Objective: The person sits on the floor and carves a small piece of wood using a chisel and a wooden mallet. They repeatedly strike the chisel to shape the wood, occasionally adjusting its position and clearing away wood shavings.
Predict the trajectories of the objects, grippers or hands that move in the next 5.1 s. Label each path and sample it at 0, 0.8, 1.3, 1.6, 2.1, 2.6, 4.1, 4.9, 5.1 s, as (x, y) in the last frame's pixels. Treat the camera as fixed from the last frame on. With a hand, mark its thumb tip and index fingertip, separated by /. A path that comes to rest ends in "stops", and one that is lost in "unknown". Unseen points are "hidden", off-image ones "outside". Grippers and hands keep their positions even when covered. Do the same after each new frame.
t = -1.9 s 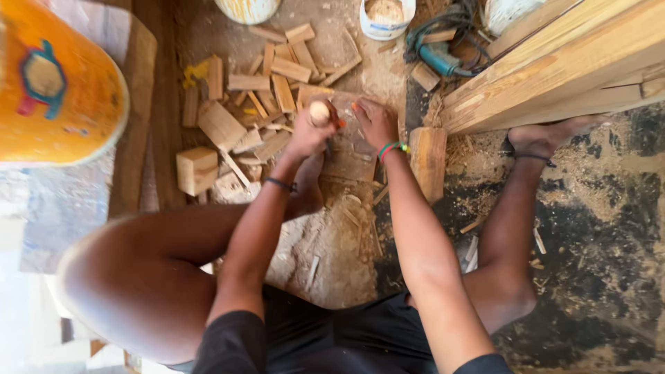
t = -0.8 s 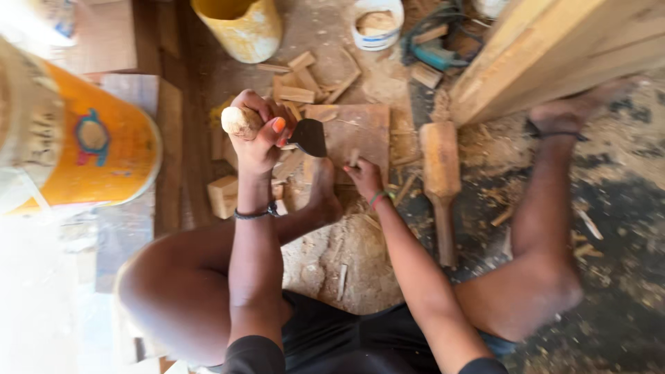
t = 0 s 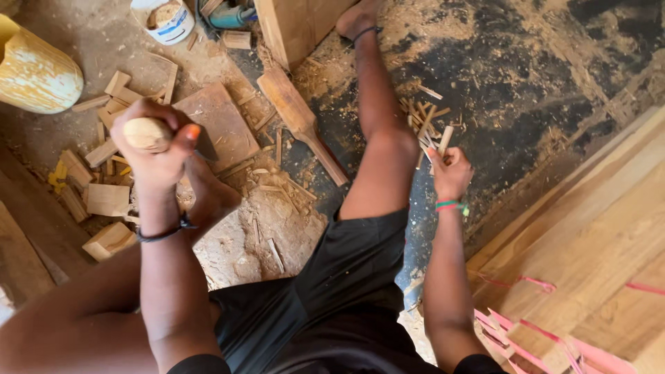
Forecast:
wide-blade chisel with wooden handle: (166, 139) (314, 124) (356, 135) (344, 137) (355, 118) (355, 119) (360, 121) (353, 121) (355, 121)
small flat wood piece: hidden hidden hidden hidden hidden hidden (209, 122) (229, 120) (229, 126)
left hand: (194, 126)/(177, 127) (348, 127)/(328, 124) (376, 136)/(360, 115) (354, 118)/(333, 97) (180, 134)/(172, 136) (172, 173)/(162, 161) (208, 128)/(204, 120) (237, 119)/(213, 116) (238, 128)/(219, 127)
right hand: (428, 148)/(441, 156) (384, 183)/(411, 145) (343, 168)/(345, 159) (345, 174)/(342, 173) (342, 145)/(334, 141) (337, 142)/(333, 139) (342, 141)/(336, 139) (337, 141)/(330, 140) (337, 141)/(332, 138)

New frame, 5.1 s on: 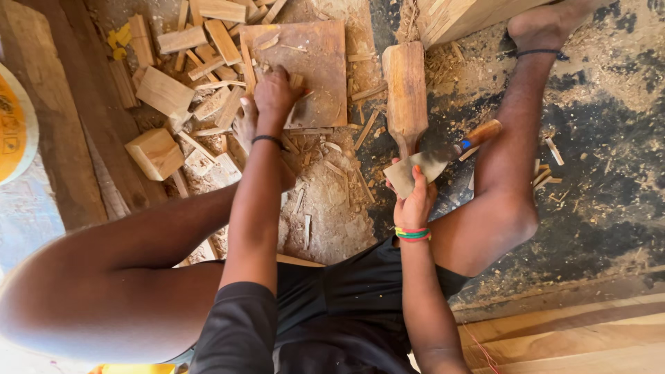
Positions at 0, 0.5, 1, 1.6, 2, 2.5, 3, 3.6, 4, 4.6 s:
wide-blade chisel with wooden handle: (449, 154) (449, 157) (451, 159) (461, 164) (472, 167) (470, 166) (472, 159) (466, 157) (466, 158) (471, 160)
small flat wood piece: (296, 81) (293, 79) (287, 83) (284, 89) (282, 89) (288, 86) hidden hidden hidden hidden
left hand: (306, 87)/(285, 77) (293, 81)/(285, 77) (277, 84)/(274, 74) (281, 98)/(269, 77) (273, 82)/(265, 71) (270, 70)/(269, 73) (286, 75)/(283, 78) (294, 79)/(289, 78) (298, 79)/(293, 81) (302, 81)/(300, 84)
right hand: (418, 168)/(411, 158) (418, 171)/(411, 160) (420, 171)/(413, 160) (426, 175)/(417, 165) (434, 179)/(426, 168) (434, 176)/(426, 165) (430, 170)/(422, 162) stops

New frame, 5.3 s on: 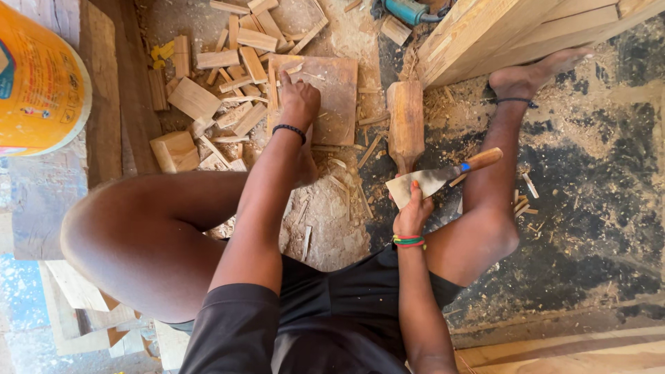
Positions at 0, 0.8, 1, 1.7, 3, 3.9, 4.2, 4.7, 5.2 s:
wide-blade chisel with wooden handle: (450, 172) (369, 83) (364, 72) (338, 57) (329, 53) (327, 54) (325, 58) (322, 64) (332, 71)
wooden mallet: (406, 129) (406, 129) (406, 129) (406, 129) (506, 96) (424, 49) (356, 80) (434, 33) (371, 48)
left hand: (311, 99)/(308, 103) (375, 81)/(386, 35) (390, 68)/(378, 52) (364, 62)/(348, 58) (348, 68)/(334, 57) (345, 71)/(335, 63) (332, 75)/(330, 52) (340, 75)/(330, 68) (343, 84)/(342, 68)
right hand: (416, 183)/(411, 177) (368, 127)/(376, 125) (351, 113)/(366, 99) (420, 152)/(430, 153) (435, 124)/(493, 95) (394, 126)/(429, 86) (373, 147)/(402, 117) (386, 107)/(407, 77) (378, 120)/(414, 79)

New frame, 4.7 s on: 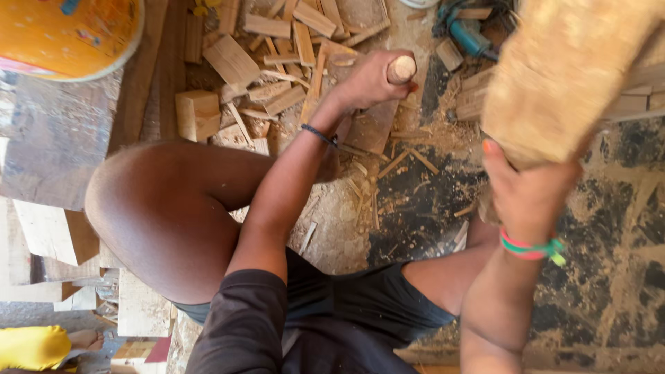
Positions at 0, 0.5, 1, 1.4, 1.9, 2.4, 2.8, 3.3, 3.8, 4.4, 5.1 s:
wide-blade chisel with wooden handle: (400, 71) (404, 80) (398, 82) (393, 84) (391, 84) (389, 85) (380, 86) (392, 60) (403, 71) (398, 35) (413, 62)
wooden mallet: (556, 93) (475, 80) (416, 73) (510, 79) (402, 77) (455, 74) (420, 83) (445, 153) (440, 150) (457, 134) (636, 155)
left hand: (415, 88)/(406, 77) (411, 96)/(415, 80) (394, 98)/(402, 85) (408, 99)/(399, 88) (389, 103)/(402, 82) (400, 108)/(399, 88) (395, 101)/(401, 83) (415, 70)/(402, 62) (422, 79)/(412, 70) (417, 54)/(409, 45) (423, 78)/(415, 68)
right hand: (483, 143)/(516, 124) (458, 149)/(513, 124) (433, 147)/(472, 112) (476, 125)/(542, 98) (421, 148)/(459, 119) (441, 125)/(483, 103) (408, 138)/(437, 119) (408, 184)/(415, 181) (404, 182)/(414, 177) (411, 177)/(426, 165) (584, 151)/(630, 133)

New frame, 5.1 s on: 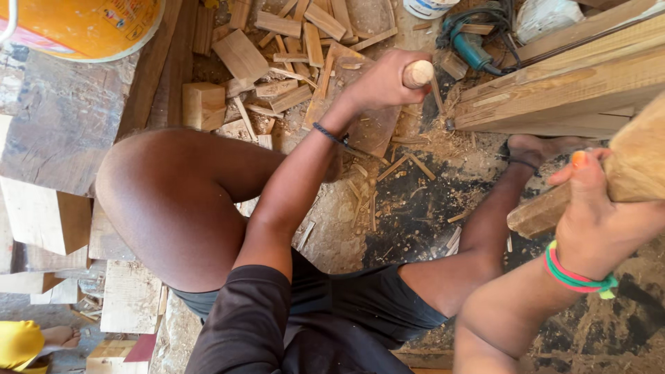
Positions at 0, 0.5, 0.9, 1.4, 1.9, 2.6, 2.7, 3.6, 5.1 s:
wide-blade chisel with wooden handle: (417, 75) (401, 51) (393, 74) (405, 77) (398, 74) (390, 80) (370, 80) (401, 76) (403, 79)
wooden mallet: (623, 171) (528, 101) (451, 101) (491, 147) (561, 116) (469, 127) (491, 125) (438, 194) (510, 148)
left hand: (426, 91)/(419, 81) (417, 78)/(412, 68) (412, 96)/(423, 62) (418, 91)/(409, 80) (412, 91)/(403, 81) (400, 87)/(392, 80) (396, 90)/(387, 84) (423, 86)/(412, 77) (414, 95)/(400, 83)
right hand: (576, 166)/(617, 152) (484, 159)/(541, 135) (450, 169)/(490, 146) (443, 191)/(465, 173) (495, 164)/(540, 146) (435, 179)/(453, 162) (445, 177)/(461, 159) (408, 225)/(414, 220) (448, 198)/(472, 182)

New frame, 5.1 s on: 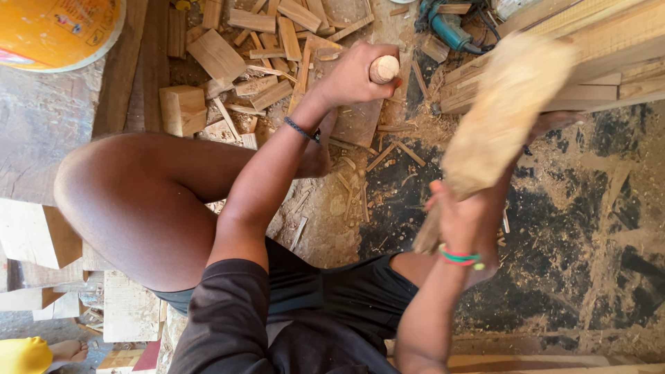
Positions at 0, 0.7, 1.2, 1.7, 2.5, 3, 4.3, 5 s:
wide-blade chisel with wooden handle: (383, 70) hidden hidden (367, 75) (320, 66) (317, 60) (361, 80) (331, 54)
wooden mallet: (497, 130) (419, 92) (404, 90) (487, 75) (416, 140) (414, 148) stops
left hand: (396, 84)/(380, 74) (391, 92)/(394, 68) (388, 95)/(391, 70) (383, 86)/(374, 76) (340, 59)/(331, 62) (336, 46)/(321, 48) (392, 79)/(372, 79) (364, 50)/(345, 50)
right hand: (439, 185)/(463, 167) (436, 166)/(482, 144) (422, 156)/(463, 128) (448, 140)/(510, 113) (392, 175)/(405, 169) (379, 122)/(392, 107) (478, 197)/(486, 197) (419, 100)/(412, 118)

